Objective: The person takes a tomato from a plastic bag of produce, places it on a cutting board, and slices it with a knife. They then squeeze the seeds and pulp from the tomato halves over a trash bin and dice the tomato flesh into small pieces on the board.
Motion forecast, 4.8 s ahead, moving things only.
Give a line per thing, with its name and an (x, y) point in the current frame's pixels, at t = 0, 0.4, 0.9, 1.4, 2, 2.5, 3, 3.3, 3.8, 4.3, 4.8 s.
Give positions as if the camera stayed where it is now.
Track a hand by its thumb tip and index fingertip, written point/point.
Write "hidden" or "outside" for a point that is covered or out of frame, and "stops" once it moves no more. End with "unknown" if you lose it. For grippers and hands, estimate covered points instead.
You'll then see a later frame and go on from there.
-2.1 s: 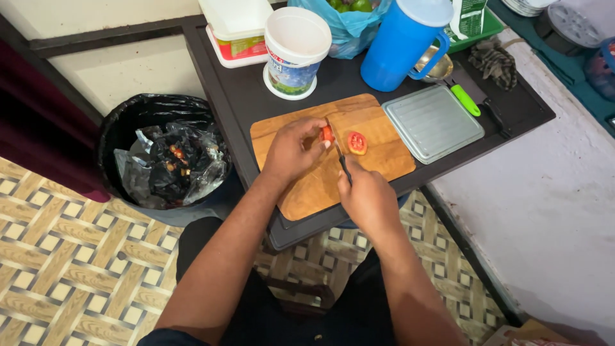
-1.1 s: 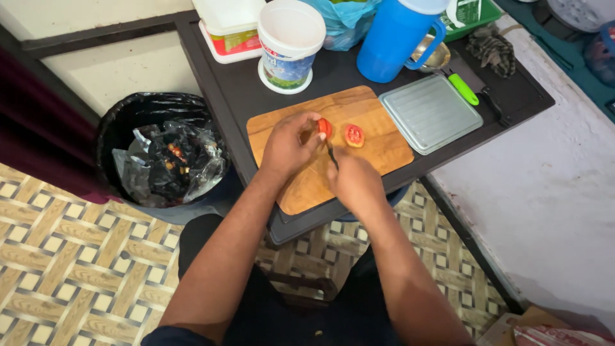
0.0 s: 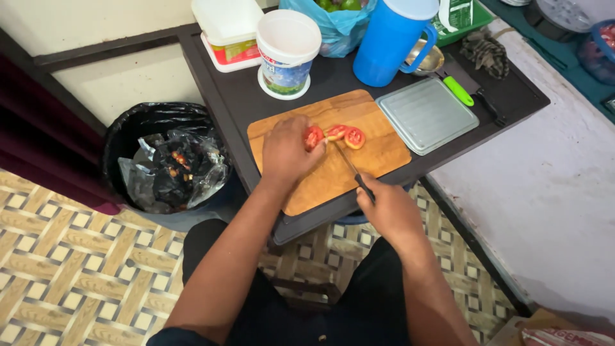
black-handled knife: (355, 173) (363, 176) (355, 158) (331, 167) (333, 177) (325, 165) (319, 162) (326, 172) (340, 183) (346, 164) (359, 172)
left hand: (323, 144)/(308, 126) (313, 156)/(304, 127) (311, 159)/(308, 133) (310, 158)/(308, 137) (312, 159)/(307, 137) (306, 158)/(304, 140) (305, 159)/(303, 141) (305, 158)/(302, 140) (301, 156)/(297, 135) (284, 140)/(282, 139) (272, 142)/(268, 139)
right hand: (358, 190)/(359, 175) (366, 192)/(369, 176) (356, 178)/(365, 155) (331, 184)/(334, 160) (335, 198)/(335, 172) (327, 186)/(327, 160) (317, 178)/(319, 153) (330, 198)/(331, 173) (348, 215)/(349, 189) (351, 188)/(352, 158) (301, 160)/(309, 144)

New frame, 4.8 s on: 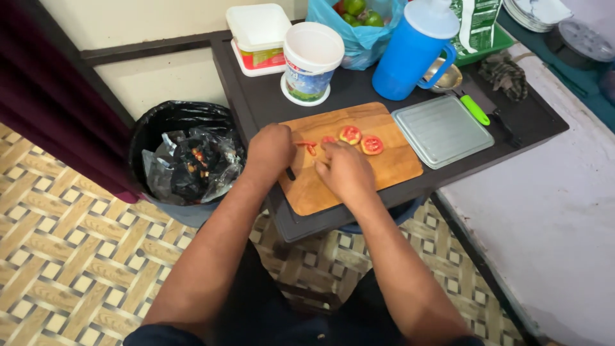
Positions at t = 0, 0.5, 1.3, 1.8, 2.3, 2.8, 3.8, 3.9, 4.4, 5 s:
thin tomato strip: (306, 145) (306, 144) (289, 139) (236, 135) (153, 141) (277, 128) (294, 131) stops
left hand: (289, 145)/(285, 142) (296, 145)/(283, 147) (277, 144)/(268, 145) (225, 143)/(218, 151) (144, 151)/(144, 166) (273, 131)/(259, 138) (209, 127)/(209, 125) (182, 123)/(182, 119) (259, 127)/(254, 122) (332, 158)/(330, 143)
right hand: (316, 163)/(324, 149) (306, 155)/(315, 144) (310, 145)/(310, 144) (270, 121)/(267, 120) (220, 115)/(213, 103) (304, 155)/(302, 148) (230, 114)/(231, 107) (218, 116)/(209, 106) (354, 129)/(352, 120) (359, 176)/(368, 160)

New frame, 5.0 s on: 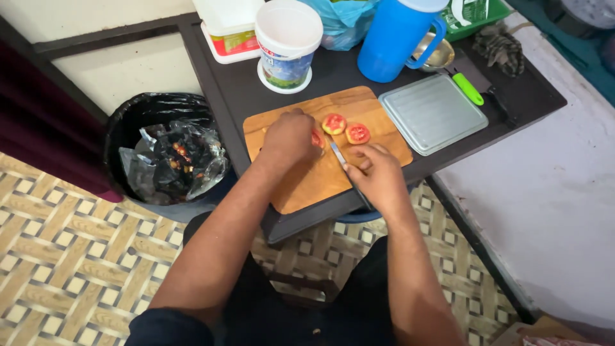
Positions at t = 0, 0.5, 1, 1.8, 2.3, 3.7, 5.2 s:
round tomato slice: (357, 134) (357, 134) (357, 134) (357, 134) (357, 134) (357, 134) (229, 107)
red tomato chunk: (317, 140) (311, 139) (314, 136) (203, 102) (120, 92) (223, 122) hidden
left hand: (316, 150)/(312, 135) (306, 162)/(303, 126) (297, 130)/(309, 125) (185, 110)/(185, 97) (106, 98)/(109, 86) (212, 115)/(212, 108) (214, 110)/(223, 104)
right hand: (345, 168)/(353, 151) (322, 160)/(329, 140) (321, 146)/(321, 136) (212, 104)/(207, 93) (123, 89)/(127, 79) (279, 128)/(282, 111) (232, 111)/(222, 90)

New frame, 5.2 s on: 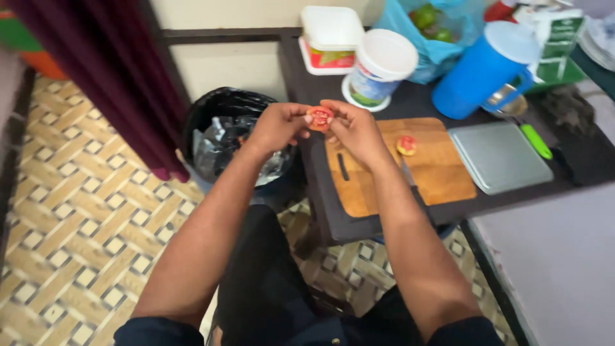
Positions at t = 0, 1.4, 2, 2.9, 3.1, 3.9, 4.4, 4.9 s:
round tomato slice: (319, 118) (238, 93) (234, 90) (229, 87) (227, 86) (220, 76) (247, 81) (395, 138)
left hand: (312, 118)/(319, 114) (223, 89)/(225, 85) (221, 90)/(222, 86) (216, 87)/(216, 81) (213, 86)/(212, 79) (204, 77)/(202, 73) (233, 83)/(234, 84) (358, 145)/(354, 120)
right hand: (328, 122)/(323, 103) (242, 92)/(237, 80) (232, 91)/(228, 76) (221, 93)/(218, 73) (224, 93)/(219, 67) (223, 92)/(225, 73) (251, 78)/(251, 68) (403, 129)/(403, 126)

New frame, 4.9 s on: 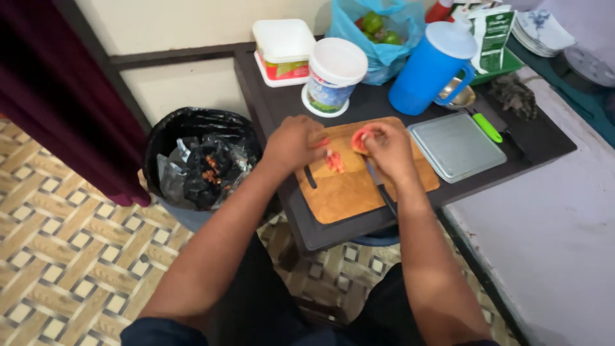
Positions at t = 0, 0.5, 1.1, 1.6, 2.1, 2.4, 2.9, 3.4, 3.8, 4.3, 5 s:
yellow-edged tomato slice: (371, 148) (378, 148) (385, 141) (286, 119) (209, 124) (200, 138) (186, 135) (185, 126) (184, 121) (186, 115) (353, 146)
left hand: (326, 152)/(319, 128) (354, 174)/(344, 140) (354, 160)/(349, 137) (281, 128)/(285, 119) (202, 133)/(205, 126) (191, 144)/(195, 140) (176, 136)/(176, 130) (183, 128)/(181, 120) (175, 124)/(172, 114) (182, 119)/(184, 116) (346, 146)/(345, 136)
right hand: (367, 131)/(367, 128) (382, 140)/(383, 125) (376, 153)/(388, 125) (288, 133)/(292, 101) (214, 121)/(210, 117) (207, 129)/(206, 134) (199, 124)/(197, 115) (188, 122)/(189, 120) (205, 121)/(201, 111) (220, 113)/(208, 106) (387, 201)/(399, 193)

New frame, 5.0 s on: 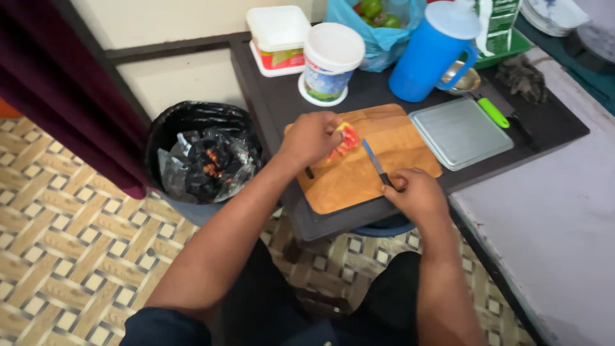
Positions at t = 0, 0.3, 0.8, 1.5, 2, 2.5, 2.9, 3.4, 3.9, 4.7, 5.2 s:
black-handled knife: (381, 173) (405, 166) (416, 179) (416, 179) (370, 181) (357, 187) (360, 181) (360, 177) (353, 185) (370, 182) (370, 182)
round tomato slice: (352, 139) (353, 140) (356, 142) (371, 137) stops
yellow-edged tomato slice: (347, 135) (378, 145) (388, 147) stops
red tomato chunk: (337, 152) (337, 152) (337, 152) (337, 152) (334, 147) (338, 143) (342, 141) (349, 136) stops
left hand: (339, 136)/(338, 124) (370, 138)/(372, 133) (358, 147)/(346, 130) (351, 139)/(344, 125) (335, 166)/(330, 137) (332, 160)/(329, 131) (332, 161)/(331, 134) (337, 176)/(331, 152) (332, 166)/(332, 154) (357, 164)/(339, 148) (340, 165)/(338, 153)
right hand: (384, 191)/(396, 182) (400, 179)/(407, 171) (416, 189)/(421, 185) (416, 194)/(424, 181) (372, 195)/(377, 183) (361, 202)/(365, 189) (364, 196)/(368, 186) (363, 193)/(368, 183) (357, 199)/(358, 187) (372, 195)/(377, 185) (372, 197)/(377, 183)

